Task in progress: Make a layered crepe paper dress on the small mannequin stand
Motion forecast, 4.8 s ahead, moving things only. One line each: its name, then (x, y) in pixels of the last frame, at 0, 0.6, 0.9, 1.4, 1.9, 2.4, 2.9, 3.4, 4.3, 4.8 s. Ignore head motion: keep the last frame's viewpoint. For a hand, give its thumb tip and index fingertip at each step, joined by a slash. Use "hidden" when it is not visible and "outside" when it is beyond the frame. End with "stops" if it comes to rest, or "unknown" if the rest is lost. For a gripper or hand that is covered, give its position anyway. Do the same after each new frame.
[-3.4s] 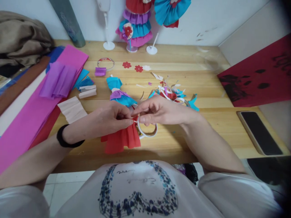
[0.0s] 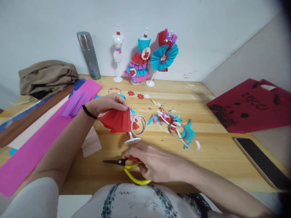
thin white tape roll: (139, 125) (141, 121) (141, 122) (140, 124) (140, 126) (140, 126) (140, 126) (140, 126) (142, 122) (154, 96)
scissors with red and yellow handles: hidden (155, 129) (147, 126) (146, 125) (147, 125) (153, 140) (152, 163) (137, 155) stops

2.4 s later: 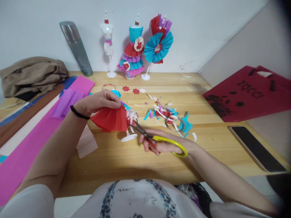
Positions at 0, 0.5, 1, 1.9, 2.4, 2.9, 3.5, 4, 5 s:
red pleated crepe paper piece: (111, 119) (110, 118) (110, 118) (109, 118) (109, 120) (108, 119) (104, 120) (95, 129) (113, 130)
thin white tape roll: (133, 122) (133, 122) (133, 122) (135, 120) (149, 91) (147, 89) stops
scissors with red and yellow handles: (149, 136) (150, 159) (134, 153) stops
small mannequin with blue, purple, white and red paper dress: (125, 107) (125, 107) (125, 107) (125, 107) (125, 107) (125, 107) (119, 107) (117, 106) (113, 105)
left hand: (123, 109)/(119, 108) (122, 107)/(117, 107) (122, 108)/(118, 107) (121, 109)/(118, 108) (123, 110)/(118, 109) (121, 110)/(117, 109) (116, 110)/(114, 111) (102, 117)/(103, 121) unknown
right hand: (152, 146)/(141, 144) (156, 174)/(147, 165) (143, 166)/(140, 158) (133, 125)/(144, 129) (152, 93)/(154, 95) (145, 86)/(144, 92) (125, 119)/(120, 107) (121, 106)/(118, 108) (111, 108)/(108, 109)

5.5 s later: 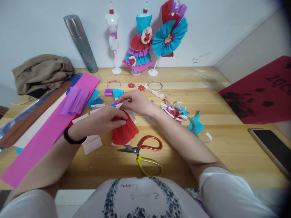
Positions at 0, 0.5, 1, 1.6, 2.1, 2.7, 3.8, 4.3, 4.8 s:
red pleated crepe paper piece: (125, 130) (129, 129) (123, 132) (118, 133) (122, 133) (126, 131) (124, 129) (122, 130) (120, 130)
left hand: (124, 121)/(126, 125) (125, 117)/(124, 123) (125, 120)/(121, 126) (120, 123)/(118, 129) (126, 120)/(123, 126) (127, 118)/(125, 121) (120, 116)/(125, 120) (119, 118)/(127, 122) (119, 115)/(125, 122)
right hand: (122, 105)/(116, 106) (120, 107)/(117, 108) (128, 116)/(131, 116) (135, 114)/(136, 116) (134, 116)/(133, 118) (135, 116)/(133, 117) (132, 115)/(125, 121) (129, 114)/(125, 118) (127, 115)/(124, 117)

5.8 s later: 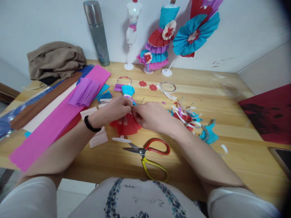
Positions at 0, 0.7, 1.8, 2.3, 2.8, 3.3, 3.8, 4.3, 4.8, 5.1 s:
red pleated crepe paper piece: (127, 125) (133, 121) (127, 122) (123, 123) (121, 122) (121, 125) (120, 127) (120, 107) (118, 111) (112, 115)
left hand: (128, 113)/(135, 117) (134, 110)/(138, 105) (114, 132)/(108, 139) (109, 126)/(108, 131) (110, 122)/(108, 124) (109, 121)/(111, 119) (105, 119)/(112, 113) (98, 115)/(105, 111) (118, 129)/(119, 122) (118, 120)/(118, 113)
right hand: (140, 115)/(136, 116) (142, 112)/(138, 115) (136, 111)/(136, 115) (132, 118)/(130, 118) (130, 117)/(126, 119) (130, 118)/(131, 121) (127, 118)/(130, 119) (132, 100)/(130, 102) (129, 102)/(126, 103) (125, 109)/(122, 108)

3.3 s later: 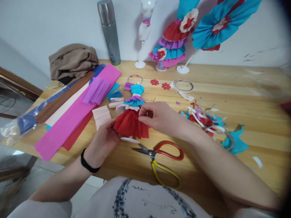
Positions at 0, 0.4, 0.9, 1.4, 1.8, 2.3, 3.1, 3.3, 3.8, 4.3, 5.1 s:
red pleated crepe paper piece: (130, 125) (130, 126) (130, 106) (128, 111) (123, 114) (122, 123) (129, 121) (129, 121) (130, 120) stops
left hand: (119, 120)/(121, 117) (115, 117)/(122, 112) (108, 114)/(116, 109) (128, 129)/(129, 121) (128, 119)/(128, 112) (128, 108)/(130, 110) (128, 108)/(130, 108) (127, 107)/(128, 106) (130, 108)/(131, 105) (130, 106)/(130, 104) (130, 108)/(129, 105)
right hand: (140, 118)/(142, 121) (137, 118)/(140, 119) (144, 100)/(141, 102) (140, 101)/(137, 102) (136, 109)/(132, 108) (134, 116)/(132, 116) (142, 115)/(140, 119) (141, 117)/(141, 121) (142, 115)/(142, 116) (144, 112)/(140, 111) (141, 111)/(128, 108)

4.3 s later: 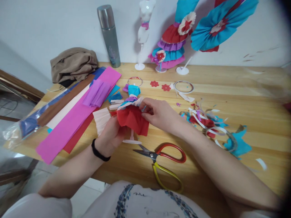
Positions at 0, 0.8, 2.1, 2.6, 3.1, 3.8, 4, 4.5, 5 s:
left hand: (130, 108)/(130, 106) (130, 110)/(129, 107) (114, 105)/(132, 106) (128, 112)/(131, 105) (121, 107)/(129, 103) (122, 107)/(129, 105) (121, 106)/(129, 105) (120, 106)/(126, 105) (120, 106)/(125, 104)
right hand: (145, 114)/(140, 113) (141, 113)/(128, 111) (141, 107)/(132, 106) (139, 111)/(129, 109) (140, 113)/(131, 111) (141, 115)/(130, 115) (141, 115)/(131, 116) (141, 114)/(132, 115) (142, 114)/(138, 115)

